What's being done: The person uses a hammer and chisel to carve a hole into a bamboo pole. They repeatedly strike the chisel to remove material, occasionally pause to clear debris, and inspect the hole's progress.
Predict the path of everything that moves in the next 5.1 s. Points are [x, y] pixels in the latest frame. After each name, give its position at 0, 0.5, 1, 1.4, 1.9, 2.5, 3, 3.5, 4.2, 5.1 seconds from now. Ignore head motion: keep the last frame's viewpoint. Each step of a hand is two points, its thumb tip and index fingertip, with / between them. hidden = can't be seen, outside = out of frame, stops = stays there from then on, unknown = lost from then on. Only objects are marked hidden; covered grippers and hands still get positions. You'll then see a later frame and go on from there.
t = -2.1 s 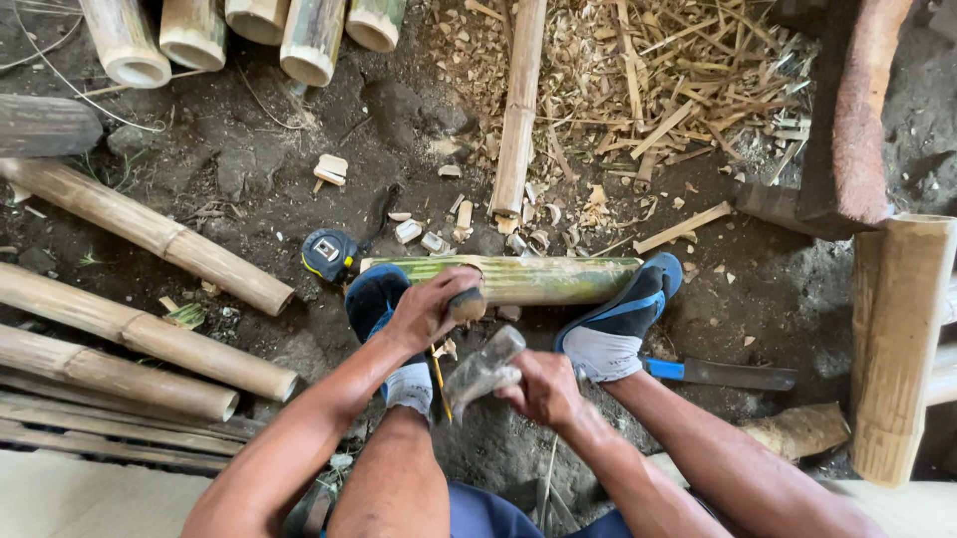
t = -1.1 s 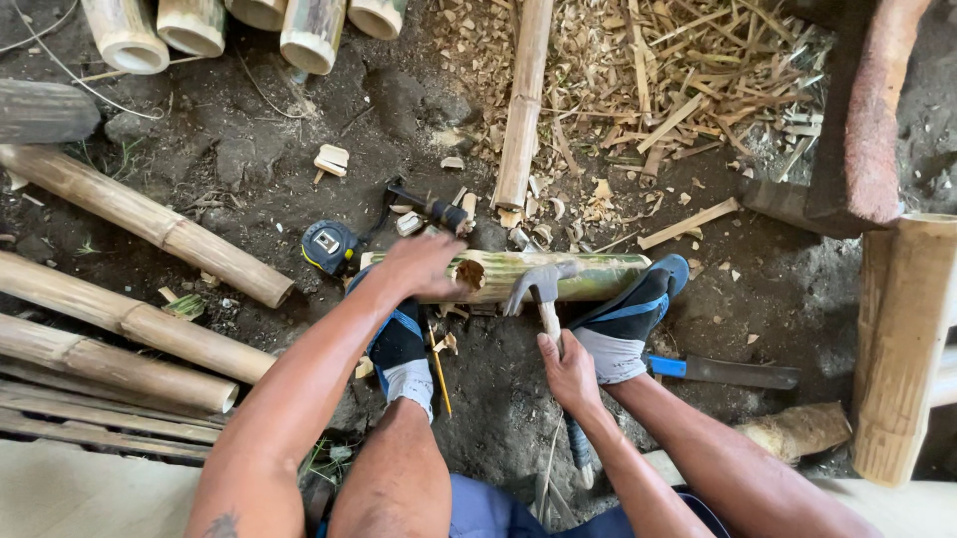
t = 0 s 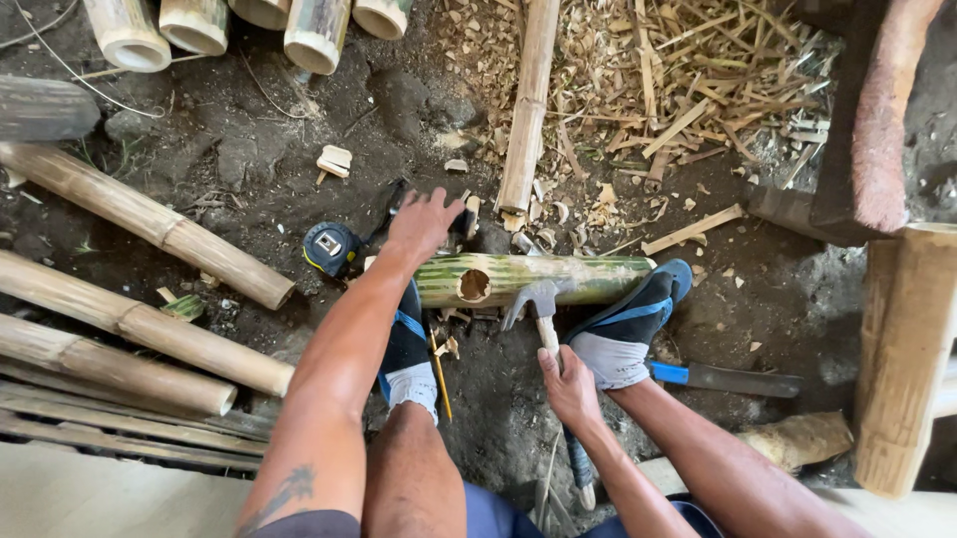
claw hammer: [549, 341] [553, 321] [575, 296] [547, 270] [526, 293] [553, 294] [556, 295] [520, 296] [578, 304] [536, 321]
dark-handled chisel: [453, 218] [482, 230] [483, 253] [481, 275] [484, 288] [480, 255] [462, 273] [480, 288] [476, 278] [427, 196]
left hand: [436, 222]/[461, 199] [500, 246]/[490, 206] [514, 263]/[507, 243] [511, 285]/[505, 250] [502, 296]/[500, 265] [495, 265]/[487, 234] [485, 267]/[474, 250] [500, 294]/[499, 274] [504, 279]/[494, 256] [434, 223]/[463, 203]
right hand: [541, 348]/[553, 367] [545, 331]/[553, 353] [558, 309]/[578, 318] [552, 296]/[568, 303] [529, 313]/[552, 311] [547, 311]/[565, 314] [546, 308]/[564, 314] [515, 306]/[540, 299] [563, 324]/[584, 320] [529, 337]/[545, 336]

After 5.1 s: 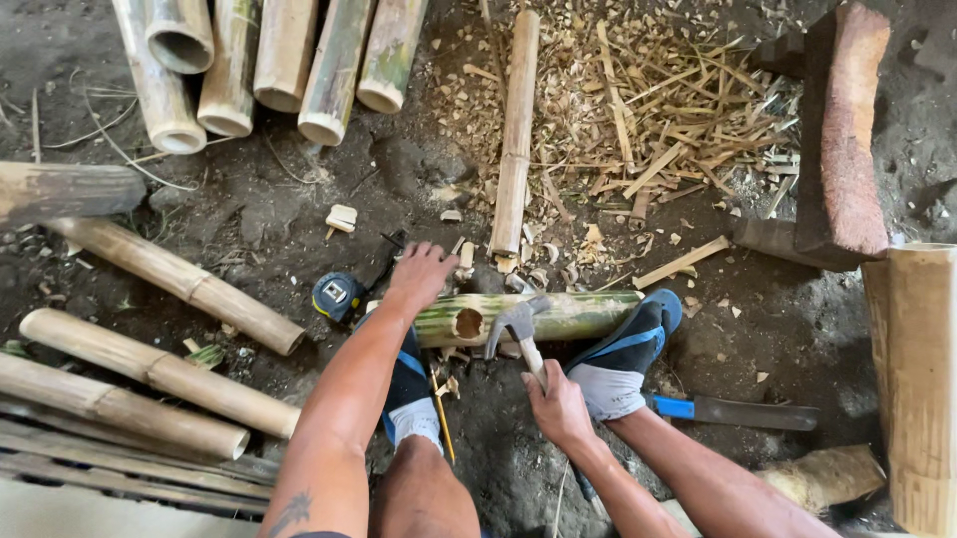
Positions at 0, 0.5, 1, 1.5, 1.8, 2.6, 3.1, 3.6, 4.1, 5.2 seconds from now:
claw hammer: [532, 359] [548, 352] [572, 364] [581, 374] [648, 376] [597, 403] [580, 356] [544, 442] [562, 449] [562, 449]
slim tan bamboo tube with a green patch: [517, 134] [521, 135] [514, 206] [430, 369] [494, 398] [508, 448] [501, 417] [480, 468] [508, 418] [482, 408]
left hand: [433, 277]/[459, 257] [524, 251]/[489, 232] [545, 261]/[491, 180] [487, 358]/[452, 285] [510, 393]/[487, 296] [555, 390]/[536, 311] [488, 407]/[501, 329] [552, 439]/[456, 360] [580, 406]/[514, 357] [526, 483]/[520, 414]
right hand: [526, 374]/[543, 373] [539, 362]/[555, 363] [563, 384]/[574, 389] [572, 407]/[587, 402] [653, 458]/[662, 439] [620, 510]/[654, 500] [577, 397]/[579, 387] [509, 420]/[541, 380] [476, 379]/[476, 321] [454, 388]/[459, 324]

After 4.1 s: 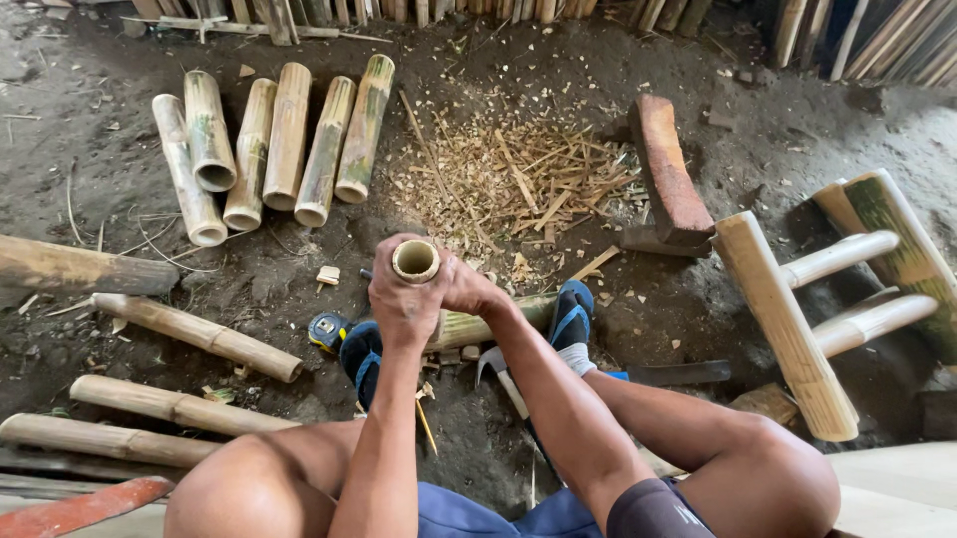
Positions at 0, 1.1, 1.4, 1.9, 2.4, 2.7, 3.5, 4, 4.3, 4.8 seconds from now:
green bamboo pole with a carved hole: [471, 324] [471, 324] [471, 324] [471, 324] [471, 324] [468, 343] [440, 332] [438, 338] [421, 343] [426, 344]
slim tan bamboo tube with a green patch: [417, 276] [414, 277] [425, 269] [417, 169] [459, 247] [445, 223] [431, 218] stops
yellow pencil: [425, 424] [425, 424] [425, 424] [425, 424] [425, 424] [425, 424] [403, 390] [458, 351] [492, 296] [475, 314]
left hand: [456, 263]/[414, 240] [424, 289]/[416, 256] [455, 270]/[431, 237] [464, 277]/[496, 235] [394, 298]/[393, 290] [425, 359]/[437, 324] [402, 351]/[409, 311] [405, 356]/[413, 313] [402, 355]/[419, 317] [413, 352]/[413, 315]
right hand: [405, 281]/[402, 254] [393, 293]/[393, 259] [390, 277]/[399, 248] [435, 229]/[432, 218] [457, 296]/[473, 276] [438, 288]/[457, 267] [426, 425]/[430, 409] [477, 369]/[482, 361] [490, 302]/[482, 320] [460, 328]/[462, 324]

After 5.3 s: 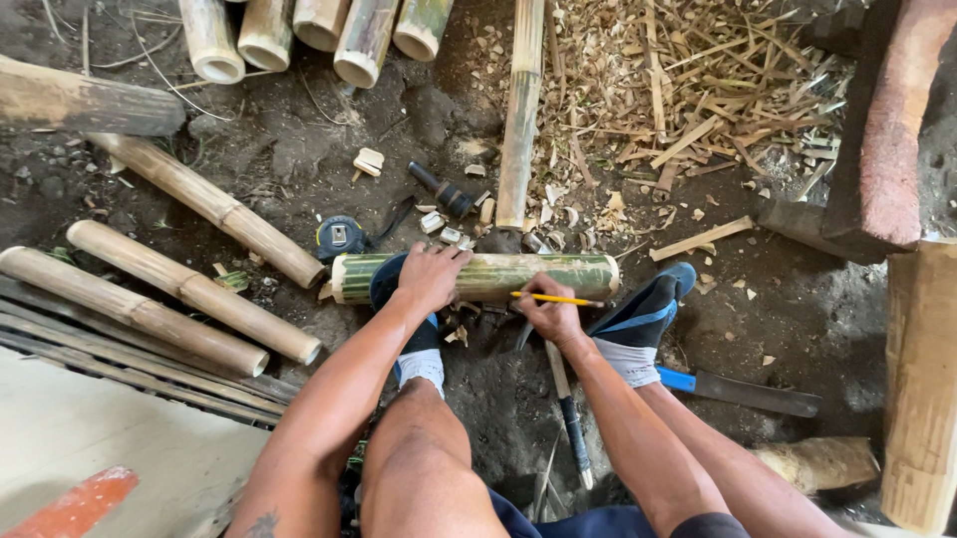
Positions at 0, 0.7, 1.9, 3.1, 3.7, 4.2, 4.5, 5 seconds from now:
green bamboo pole with a carved hole: [476, 278] [506, 271] [506, 271] [467, 283] [456, 276] stops
tan bamboo tube with a node: [212, 206] [203, 191] [458, 260] [535, 138] [604, 220] [614, 233] [606, 231] [608, 241]
yellow pencil: [556, 299] [284, 318] outside [563, 294] [544, 312] [523, 312] stops
left hand: [451, 296]/[467, 253] [319, 251]/[280, 262] [485, 262]/[498, 186] [531, 180]/[536, 90] [567, 261]/[604, 178] [623, 287]/[636, 186] [619, 300]/[637, 182] [597, 288]/[628, 181]
right hand: [522, 294]/[526, 293] [354, 269]/[353, 266] [557, 264]/[610, 242] [527, 305]/[535, 246] [512, 285]/[523, 255] [506, 284]/[514, 254] [511, 283]/[518, 252] [518, 273]/[522, 253]

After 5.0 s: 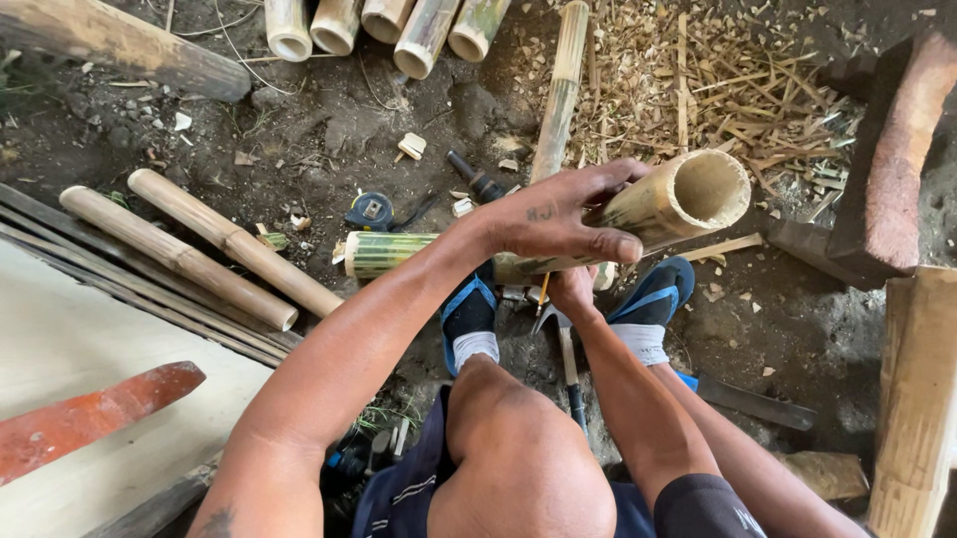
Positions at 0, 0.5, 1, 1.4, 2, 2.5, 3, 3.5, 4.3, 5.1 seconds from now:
tan bamboo tube with a node: [646, 214] [653, 207] [666, 207] [653, 203] [638, 210] [619, 208] [617, 208] [614, 215] [614, 210] [620, 190]
yellow pencil: [543, 290] [546, 294] [547, 296] [544, 297] [543, 304] [544, 304] [516, 323] [531, 304] hidden [514, 190]
left hand: [628, 262]/[659, 175] [643, 278]/[676, 180] [634, 280]/[680, 190] [631, 269]/[659, 183] [633, 267]/[629, 181] [625, 265]/[620, 195] [625, 257]/[616, 194] [621, 260]/[615, 191] [619, 260]/[613, 189] [617, 241]/[609, 169]
right hand: [535, 269]/[541, 250] [537, 270]/[543, 252] [535, 272]/[541, 256] [535, 278]/[544, 261] [537, 266]/[543, 238] [547, 275]/[547, 247] [507, 312]/[514, 301] [523, 293]/[526, 294] [559, 276]/[572, 257] [541, 196]/[550, 170]

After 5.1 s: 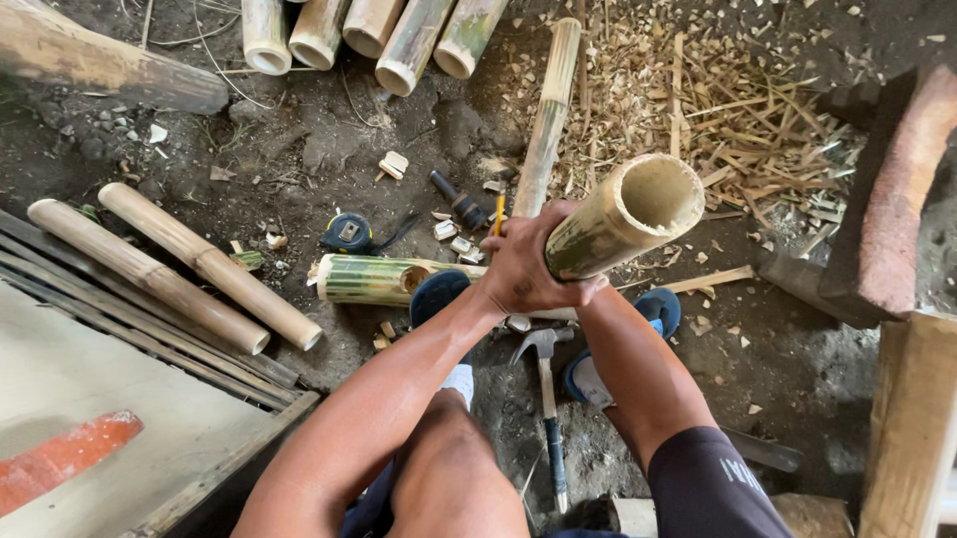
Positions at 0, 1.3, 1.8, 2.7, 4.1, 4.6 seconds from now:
claw hammer: [547, 398] [547, 398] [547, 398] [547, 398] [572, 329] [568, 356]
dark-handled chisel: [459, 200] [459, 200] [459, 200] [459, 200] [480, 194] [489, 218]
green bamboo pole with a carved hole: [449, 285] [449, 285] [449, 285] [457, 296] [479, 298] [479, 298]
tan bamboo tube with a node: [601, 232] [609, 201] [643, 138] [649, 163] stops
yellow pencil: [498, 215] [565, 264] [658, 251] [683, 285] stops
left hand: [595, 287]/[589, 211] [592, 241]/[582, 183] [536, 272]/[531, 229] [510, 290]/[511, 267] [480, 231]/[505, 202] [493, 208]/[478, 182]
right hand: [525, 222]/[535, 196] [537, 263]/[539, 279] [609, 245]/[657, 232] [667, 291]/[686, 274] [560, 318]/[557, 333] [549, 337]/[556, 343]

